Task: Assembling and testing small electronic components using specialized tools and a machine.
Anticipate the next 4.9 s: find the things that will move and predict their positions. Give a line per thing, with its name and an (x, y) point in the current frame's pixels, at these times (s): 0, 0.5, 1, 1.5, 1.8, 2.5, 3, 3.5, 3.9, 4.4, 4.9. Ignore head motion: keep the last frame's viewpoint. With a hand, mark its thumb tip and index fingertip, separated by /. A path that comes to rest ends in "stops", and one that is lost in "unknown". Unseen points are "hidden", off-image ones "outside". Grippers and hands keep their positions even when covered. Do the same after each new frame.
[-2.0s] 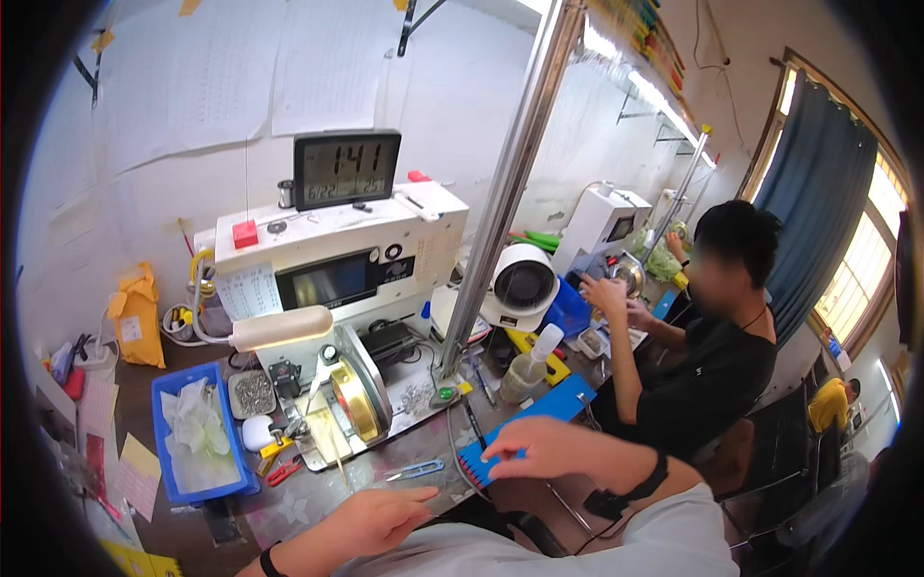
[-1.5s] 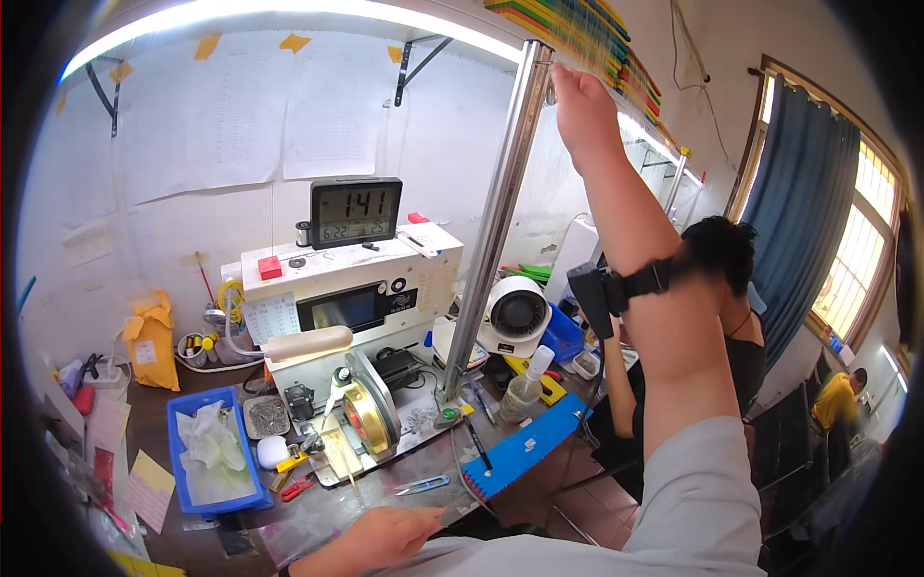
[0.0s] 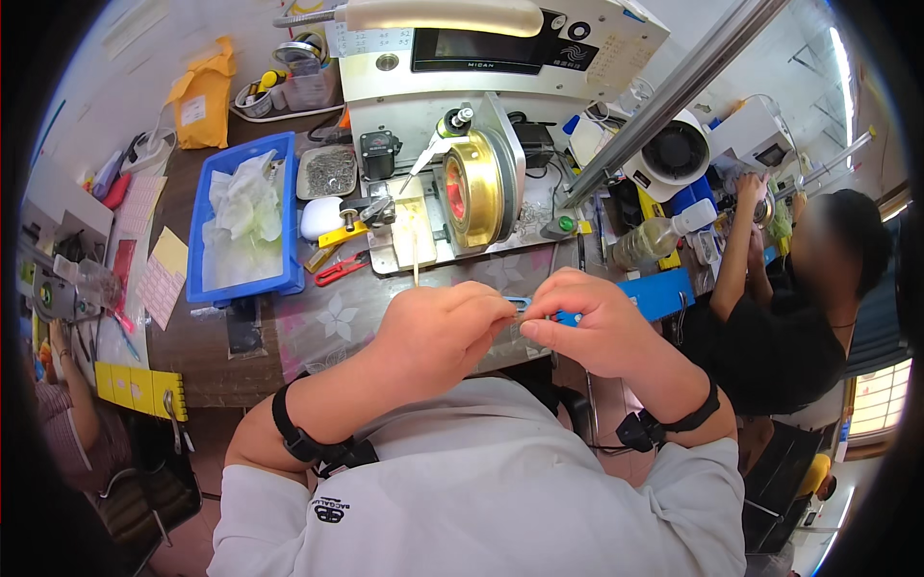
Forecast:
black pen: (583, 276) (583, 276) (583, 276) (583, 276) (583, 276) (583, 276) (583, 276) (620, 299) (635, 316) (629, 328) (600, 291)
left hand: (493, 325)/(507, 316) (462, 302)/(472, 292) (518, 383)/(528, 377) (519, 390)/(525, 383) (529, 394)/(535, 375) (534, 405)/(539, 391) (527, 382)/(526, 367) (522, 359)/(524, 346) (552, 360)/(574, 329) (554, 356)/(574, 329) (552, 351)/(572, 324)
right hand: (530, 333)/(528, 326) (627, 331)/(630, 326) (544, 394)/(549, 384) (544, 400)/(545, 393) (600, 357)/(601, 351) (625, 333)/(627, 325) (587, 297)/(593, 294) (621, 298)/(614, 286) (622, 312)/(623, 305) (617, 324)/(618, 321) (597, 297)/(596, 277)

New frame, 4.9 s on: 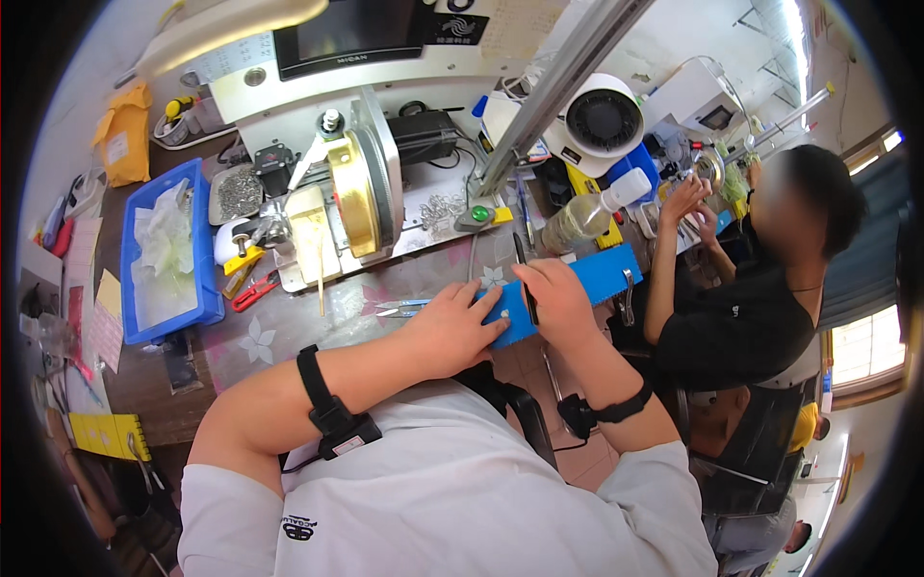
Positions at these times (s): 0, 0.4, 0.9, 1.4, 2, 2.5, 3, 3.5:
black pen: (525, 283) (509, 235) (512, 260) stops
left hand: (484, 349)/(503, 319) (398, 349)/(401, 333) (365, 359)/(364, 348) (383, 357)/(383, 346) (386, 363)/(385, 347) (379, 366)/(375, 358) (378, 347)/(376, 341) (300, 220)/(291, 203)
right hand: (527, 287)/(522, 267) (511, 272)/(504, 254) (451, 248)/(450, 244) (406, 350)/(412, 345) (400, 359)/(398, 349) (392, 354)/(394, 345) (398, 331)/(399, 326) (427, 319)/(425, 320)

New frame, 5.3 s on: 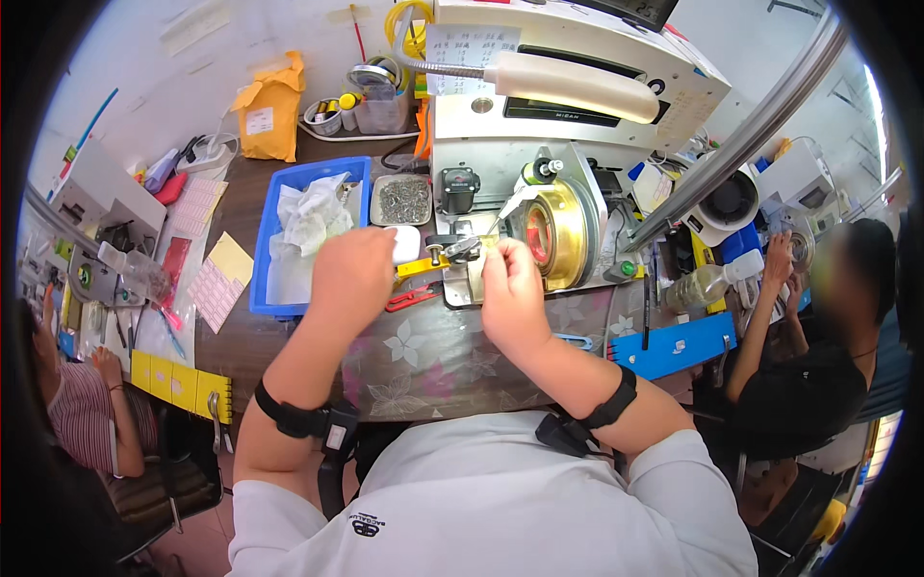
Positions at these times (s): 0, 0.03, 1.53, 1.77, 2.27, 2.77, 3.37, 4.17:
left hand: (388, 245)/(383, 242) (401, 256)/(396, 249) (423, 284)/(412, 287) (429, 295)/(411, 300) (584, 402)/(590, 388) (598, 397)/(620, 382) (605, 419)/(613, 413) (548, 324)/(545, 318)
right hand: (485, 256)/(484, 261) (490, 246)/(488, 252) (505, 333)/(503, 324) (572, 439)/(568, 423) (638, 396)/(641, 391) (637, 386)/(640, 388) (615, 422)/(623, 420) (716, 395)/(712, 392)

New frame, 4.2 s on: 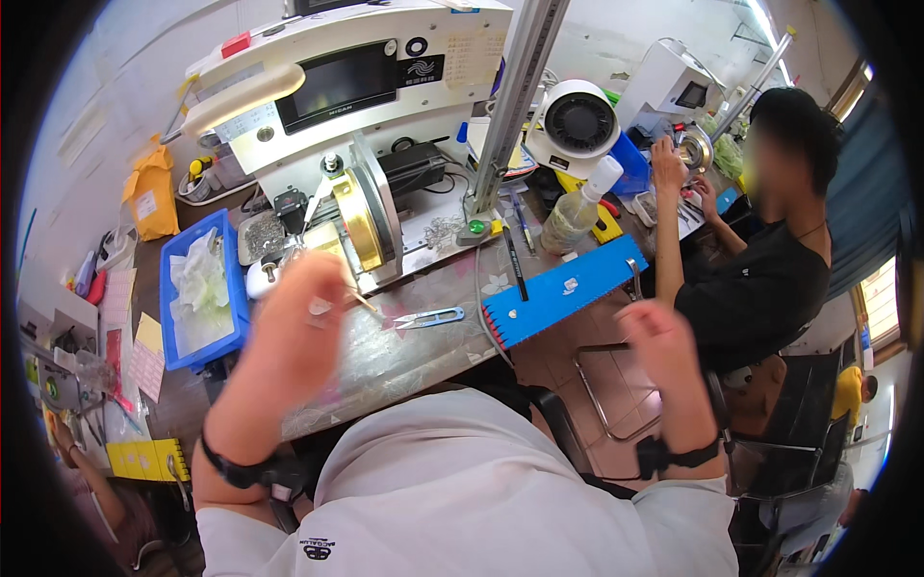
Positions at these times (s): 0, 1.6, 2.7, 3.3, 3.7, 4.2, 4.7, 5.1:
left hand: (350, 299)/(348, 295) (427, 370)/(422, 358) (430, 380)/(427, 371) (437, 379)/(435, 370) (439, 382)/(436, 370) (429, 308)/(429, 310) (213, 243)/(217, 242) (358, 283)/(365, 241)

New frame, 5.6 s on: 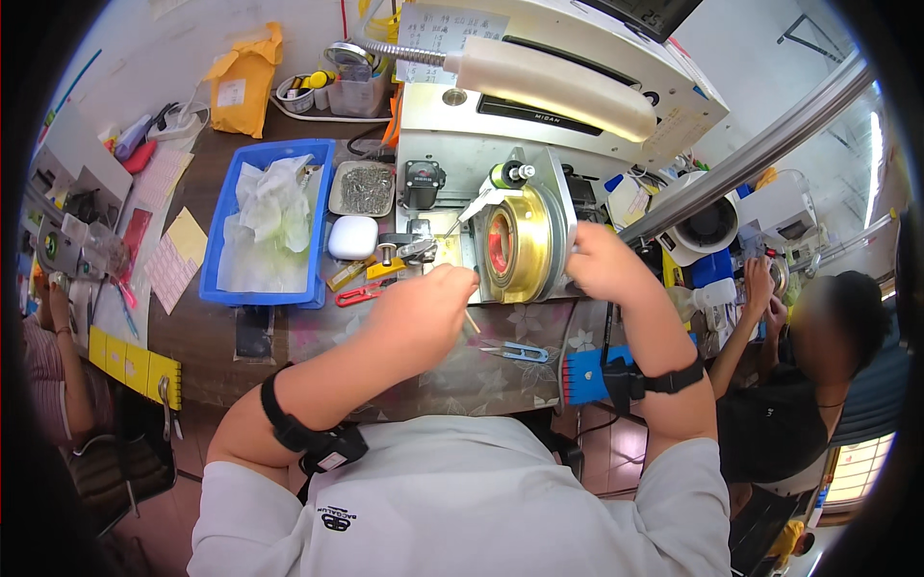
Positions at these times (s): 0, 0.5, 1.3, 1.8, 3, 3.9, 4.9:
left hand: (463, 296)/(463, 290) (467, 394)/(468, 385) (378, 238)/(375, 237) (373, 218)/(394, 198) (420, 313)/(425, 305) (437, 226)/(431, 223) (440, 307)/(439, 300)
right hand: (547, 254)/(541, 240) (497, 331)/(478, 334) (467, 418)/(464, 412) (470, 421)/(466, 416) (447, 246)/(434, 252) (451, 245)/(439, 247) (496, 324)/(485, 338)

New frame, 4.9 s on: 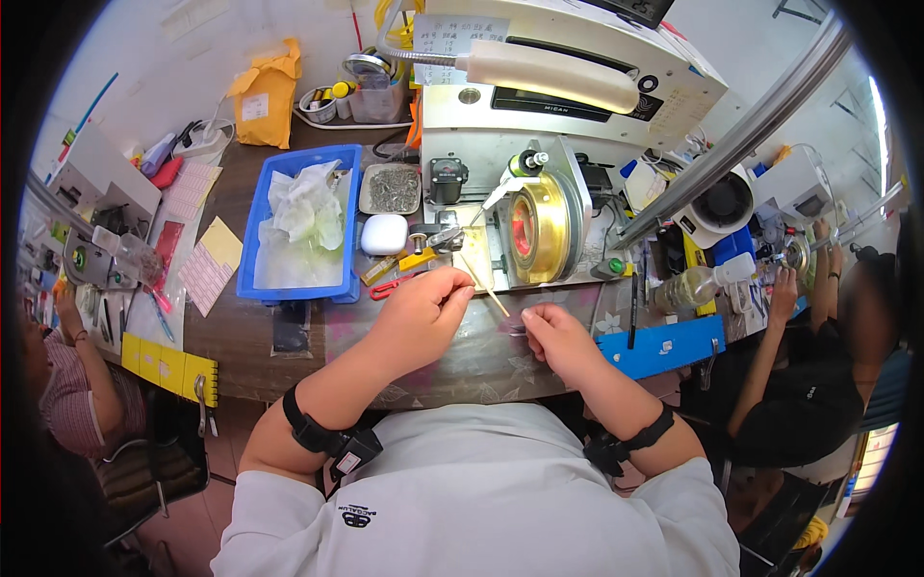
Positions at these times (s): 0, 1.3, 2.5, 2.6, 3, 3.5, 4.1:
thin wooden stick: (485, 286) (495, 301) (485, 288) stops
left hand: (469, 293)/(468, 287) (460, 288)/(457, 283) (445, 283)/(443, 276) (422, 248)/(420, 246) (423, 300)/(417, 295) (427, 335)/(422, 341) (430, 336)/(426, 340)
right hand: (524, 310)/(515, 325) (499, 347)/(514, 359) (543, 350)/(552, 368) (555, 349)/(561, 367) (623, 310)/(602, 330) (661, 307)/(624, 312) (669, 311)/(630, 308)

